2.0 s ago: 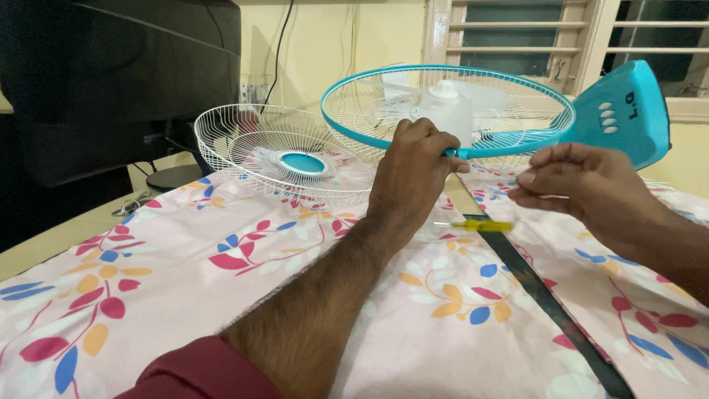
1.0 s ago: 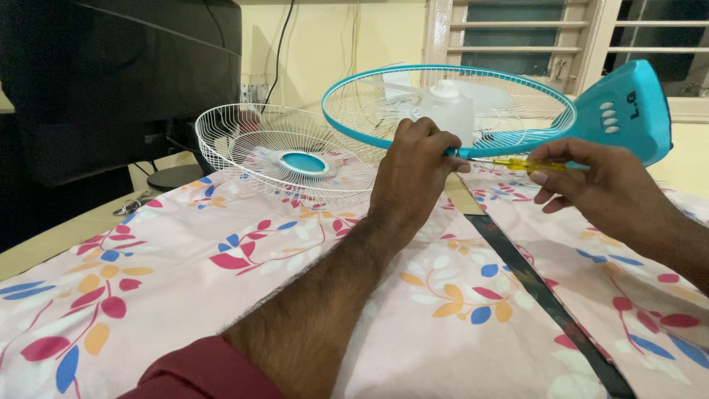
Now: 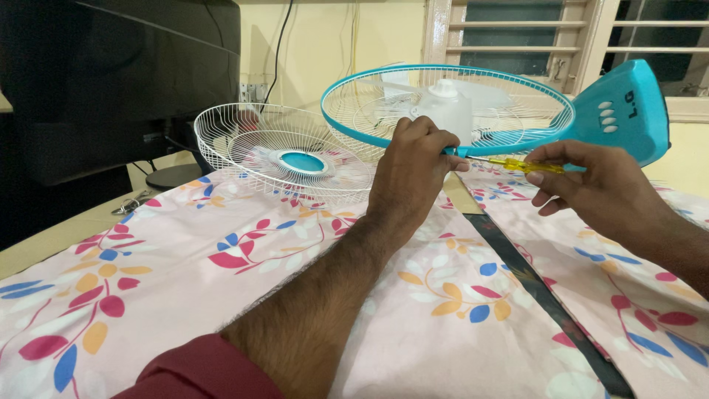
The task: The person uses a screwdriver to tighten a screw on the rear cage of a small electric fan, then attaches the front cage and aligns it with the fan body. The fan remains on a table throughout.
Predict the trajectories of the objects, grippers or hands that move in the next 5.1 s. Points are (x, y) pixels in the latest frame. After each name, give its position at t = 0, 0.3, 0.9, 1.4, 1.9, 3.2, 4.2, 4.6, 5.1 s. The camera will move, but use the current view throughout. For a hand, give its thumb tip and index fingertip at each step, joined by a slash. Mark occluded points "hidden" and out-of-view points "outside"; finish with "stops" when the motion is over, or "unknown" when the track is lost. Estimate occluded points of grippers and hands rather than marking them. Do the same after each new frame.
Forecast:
yellow-handled screwdriver: (515, 165) (522, 157) (524, 157) (521, 158) (519, 159) (519, 150) stops
right hand: (530, 176)/(531, 169) (543, 174)/(543, 155) (546, 169)/(550, 148) (555, 150)/(543, 174) (560, 142)/(556, 184) (566, 133)/(552, 142) (564, 140)/(548, 145) stops

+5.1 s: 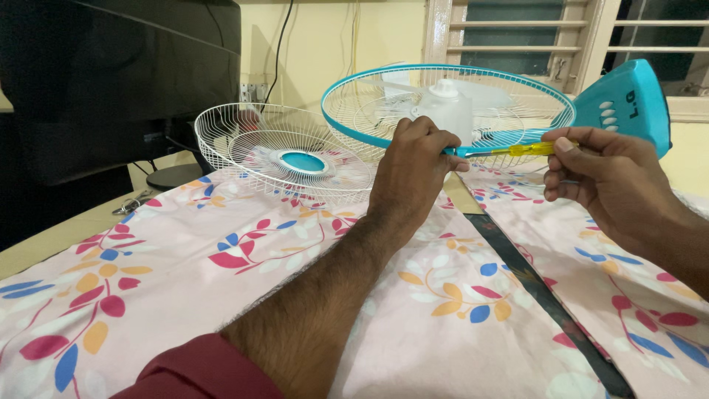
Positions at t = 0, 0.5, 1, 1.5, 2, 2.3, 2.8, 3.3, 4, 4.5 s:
right hand: (565, 143)/(546, 142) (574, 137)/(552, 139) (573, 137)/(551, 138) (566, 137)/(547, 171) (571, 130)/(540, 147) (569, 130)/(548, 144) stops

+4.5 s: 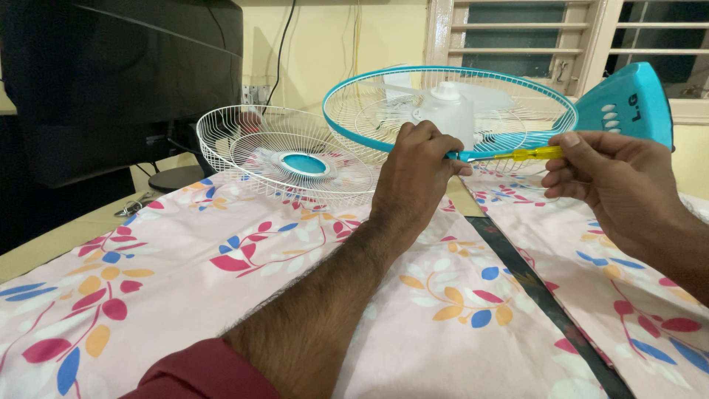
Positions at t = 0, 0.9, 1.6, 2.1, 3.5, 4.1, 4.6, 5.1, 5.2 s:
yellow-handled screwdriver: (524, 155) (519, 155) (519, 160) (520, 152) (540, 164) (568, 180) (618, 172) (594, 166) (596, 168)
left hand: (467, 173)/(458, 153) (464, 169)/(455, 151) (467, 171)/(458, 152) (466, 171)/(455, 152) (471, 174)/(462, 159) (464, 178)/(458, 167) (463, 195)/(457, 177) stops
right hand: (571, 137)/(553, 146) (574, 140)/(541, 155) (561, 146)/(551, 166) (566, 138)/(549, 160) (577, 146)/(556, 169) (596, 175)/(565, 173) (571, 137)/(582, 139) (566, 144)/(584, 140) (564, 144)/(581, 139)

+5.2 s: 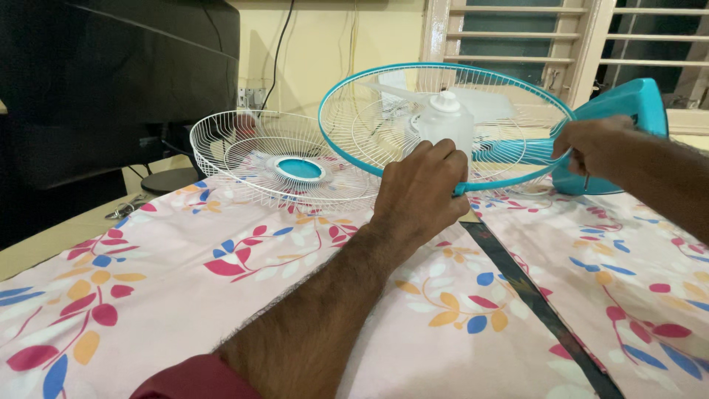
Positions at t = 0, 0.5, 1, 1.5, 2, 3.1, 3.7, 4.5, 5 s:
yellow-handled screwdriver: (587, 174) (603, 178) (596, 182) (599, 126) hidden (604, 235) (605, 232) (622, 240) (622, 240)
left hand: (459, 199)/(453, 182) (458, 209)/(454, 192) (463, 227)/(462, 207) (462, 247)/(462, 226) (460, 250)/(456, 231) (340, 169)/(324, 167) (339, 168)/(320, 167) (335, 210)/(312, 179) (326, 198)/(322, 191)
right hand: (556, 150)/(572, 146) (572, 142)/(589, 144) (563, 140)/(570, 143) (555, 105)/(575, 109) (559, 124)/(587, 135) (551, 195)/(566, 196) (555, 174)/(572, 193) (637, 243)/(615, 222) (636, 240)/(599, 207)

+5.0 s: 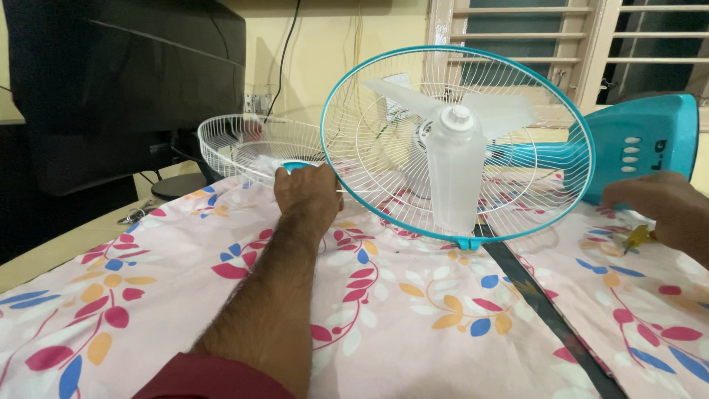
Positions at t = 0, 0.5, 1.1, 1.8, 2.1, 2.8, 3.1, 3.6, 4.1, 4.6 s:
white wire front cage with turquoise cap: (295, 162) (265, 84) (357, 92) (446, 61) (493, 80) (497, 94) (499, 99) (477, 113) (477, 121) (468, 122)
left hand: (334, 201)/(329, 195) (325, 166)/(325, 161) (356, 207)/(357, 184) (318, 110)/(288, 88) (342, 87)/(319, 120) (389, 90)/(334, 80) (381, 68)/(336, 55) (362, 93)/(345, 122) (378, 100)/(344, 130) (369, 96)/(333, 125)
right hand: (651, 239)/(612, 207) (584, 171)/(597, 152) (410, 17)/(388, 45) (634, 40)/(580, 42) (686, 81)/(613, 79) (641, 119)/(600, 129) (631, 109)/(594, 123) (622, 106)/(589, 115) (614, 123)/(640, 145) (599, 123)/(618, 142)

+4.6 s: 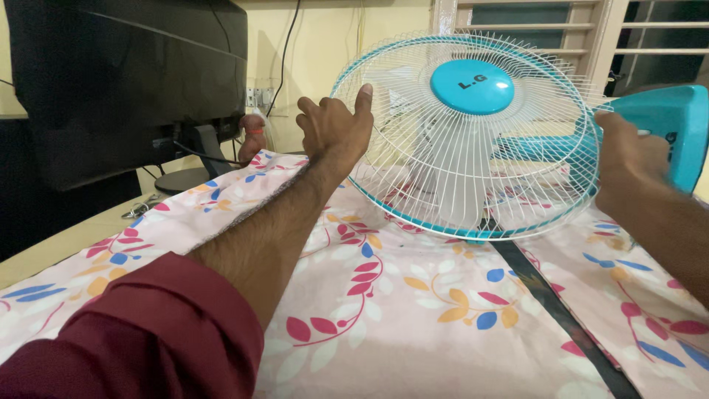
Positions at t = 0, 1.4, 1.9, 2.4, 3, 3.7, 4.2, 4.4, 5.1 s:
left hand: (370, 88)/(333, 117) (366, 92)/(327, 118) (367, 93)/(327, 120) (364, 107)/(330, 155) (368, 124)/(367, 171) (358, 120)/(370, 163) (359, 117)/(385, 154) (361, 117)/(376, 155) (371, 133)/(316, 138)
right hand: (603, 116)/(621, 136) (595, 105)/(592, 126) (596, 102)/(581, 120) (598, 99)/(574, 113) (589, 118)/(571, 130) (554, 150)/(564, 164) (549, 150)/(620, 125) (555, 141)/(616, 133) (553, 139)/(593, 160)

